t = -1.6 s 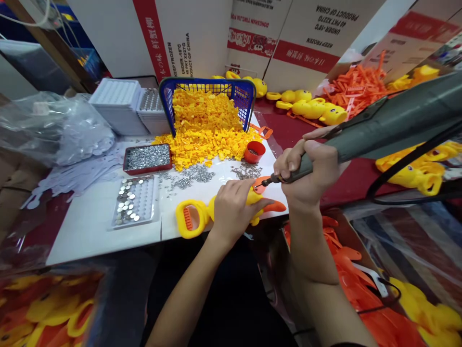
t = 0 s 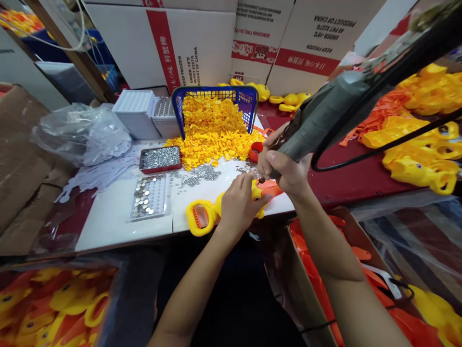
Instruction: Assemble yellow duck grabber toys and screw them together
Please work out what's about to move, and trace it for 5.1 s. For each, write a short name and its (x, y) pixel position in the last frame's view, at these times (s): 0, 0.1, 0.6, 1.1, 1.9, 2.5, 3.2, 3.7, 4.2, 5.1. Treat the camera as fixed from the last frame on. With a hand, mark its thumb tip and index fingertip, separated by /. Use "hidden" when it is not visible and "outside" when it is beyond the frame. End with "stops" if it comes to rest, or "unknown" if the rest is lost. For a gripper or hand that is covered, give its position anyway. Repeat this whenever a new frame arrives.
gray-green electric screwdriver: (328, 116) (331, 114) (371, 131) (347, 168) (336, 166) (344, 169) (352, 196) (345, 202) (341, 178) (336, 148)
yellow duck grabber with orange beak: (232, 206) (233, 206) (231, 200) (230, 196) (229, 194) (229, 194) (229, 194) (229, 194) (229, 194) (229, 200)
left hand: (267, 193)/(255, 174) (267, 192)/(256, 175) (231, 208)/(236, 182) (233, 219)/(248, 202) (180, 189)/(185, 194) (211, 205)/(211, 203) (261, 224)/(251, 215) (259, 221)/(247, 213) (256, 221)/(245, 213) (264, 199)/(249, 175)
right hand: (264, 150)/(271, 145) (271, 145)/(275, 142) (333, 135)/(338, 135) (360, 139)/(362, 153) (347, 150)/(345, 146) (338, 155)/(341, 147) (365, 190)/(352, 179) (360, 190)/(349, 184) unknown

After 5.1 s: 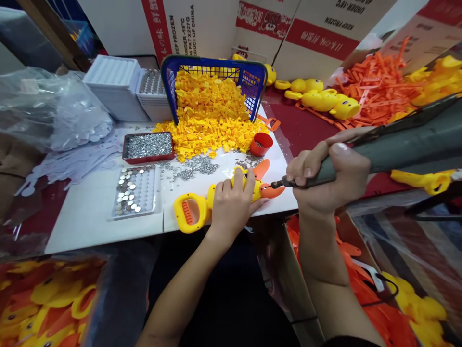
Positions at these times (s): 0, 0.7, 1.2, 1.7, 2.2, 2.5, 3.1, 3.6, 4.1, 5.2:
gray-green electric screwdriver: hidden (340, 151) hidden (343, 169) hidden hidden hidden hidden hidden hidden
left hand: (267, 198)/(251, 171) (266, 199)/(250, 171) (265, 200)/(250, 171) (264, 200)/(248, 173) (166, 190)/(171, 193) (161, 188)/(168, 190) (256, 222)/(254, 221) (255, 218)/(257, 219) (260, 204)/(257, 197) (262, 200)/(250, 172)
right hand: (330, 148)/(333, 145) (311, 149)/(314, 152) (285, 162)/(290, 155) (337, 155)/(338, 142) (336, 162)/(340, 148) (343, 163)/(352, 149) (399, 201)/(390, 185) (374, 198)/(376, 198) (349, 174)/(358, 172) (312, 119)/(312, 129)

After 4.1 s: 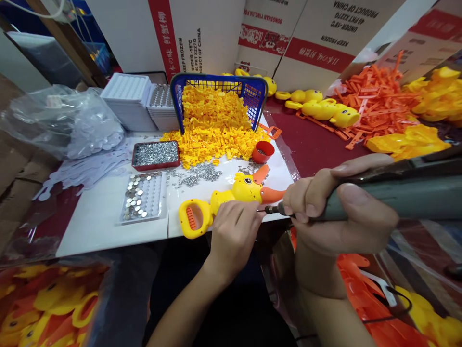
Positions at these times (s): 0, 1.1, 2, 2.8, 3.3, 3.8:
gray-green electric screwdriver: hidden (330, 135) hidden outside hidden hidden
yellow duck grabber with orange beak: (230, 200) (229, 207) (229, 208) (224, 223) (203, 257) (196, 260)
left hand: (263, 210)/(259, 204) (265, 207)/(252, 179) (265, 205)/(251, 179) (257, 231)/(252, 206) (166, 235)/(196, 211) (161, 224)/(211, 241)
right hand: (341, 182)/(348, 181) (308, 132)/(309, 141) (283, 149)/(287, 148) (377, 119)/(366, 126) (232, 214)/(220, 221) (227, 229)/(225, 245)

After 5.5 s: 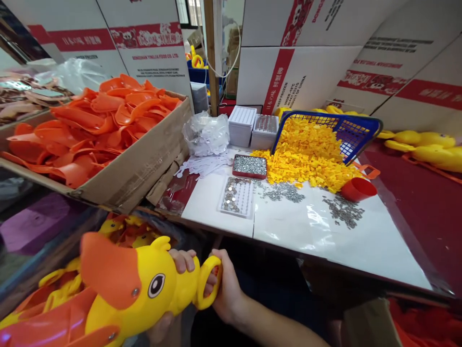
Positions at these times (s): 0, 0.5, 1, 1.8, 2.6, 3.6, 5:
yellow duck grabber with orange beak: (144, 289) (122, 300) (190, 264) (300, 255) (328, 255) (327, 255) (324, 255)
white plastic pull strip: hidden hidden hidden (388, 211) (395, 242) (411, 250) (338, 267)
right hand: (212, 249)/(217, 277) (201, 196)/(193, 195) (209, 167)/(205, 169) (361, 227)/(367, 224) (361, 231)/(352, 234) (360, 238)/(353, 238) (348, 240)/(342, 245)

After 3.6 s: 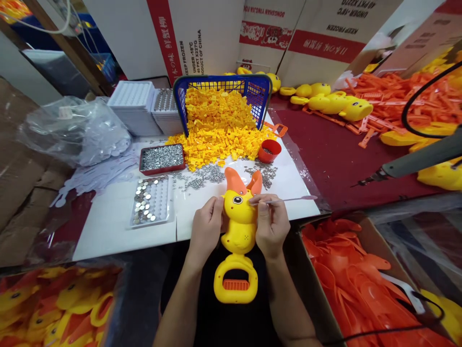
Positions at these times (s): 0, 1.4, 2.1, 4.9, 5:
yellow duck grabber with orange beak: (239, 229) (235, 232) (229, 220) outside outside
white plastic pull strip: (292, 200) (247, 237) (218, 222) hidden hidden
left hand: (221, 196)/(218, 217) (222, 196)/(221, 207) (220, 195)/(210, 173) outside outside
right hand: (261, 202)/(256, 204) (251, 209)/(250, 213) (236, 198)/(251, 184) unknown

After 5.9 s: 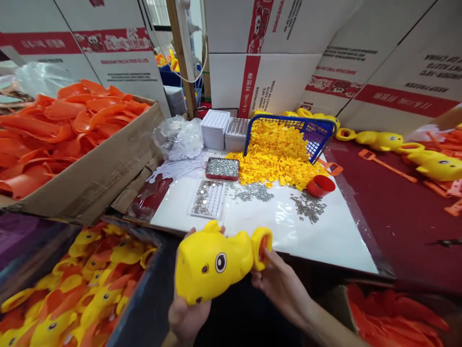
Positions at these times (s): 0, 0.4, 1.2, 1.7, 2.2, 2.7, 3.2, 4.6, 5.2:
yellow duck body without beak: (220, 262) (232, 262) (199, 272) (207, 288) (218, 287) (222, 288) (234, 292) (234, 299) (232, 299)
right hand: (261, 245)/(255, 254) (235, 309)/(245, 255) (207, 243)/(208, 240) (222, 187)/(215, 189) (219, 184)/(212, 185) (218, 184)/(212, 186) (222, 187)/(211, 187) (220, 185)/(212, 184) (219, 188)/(216, 191)

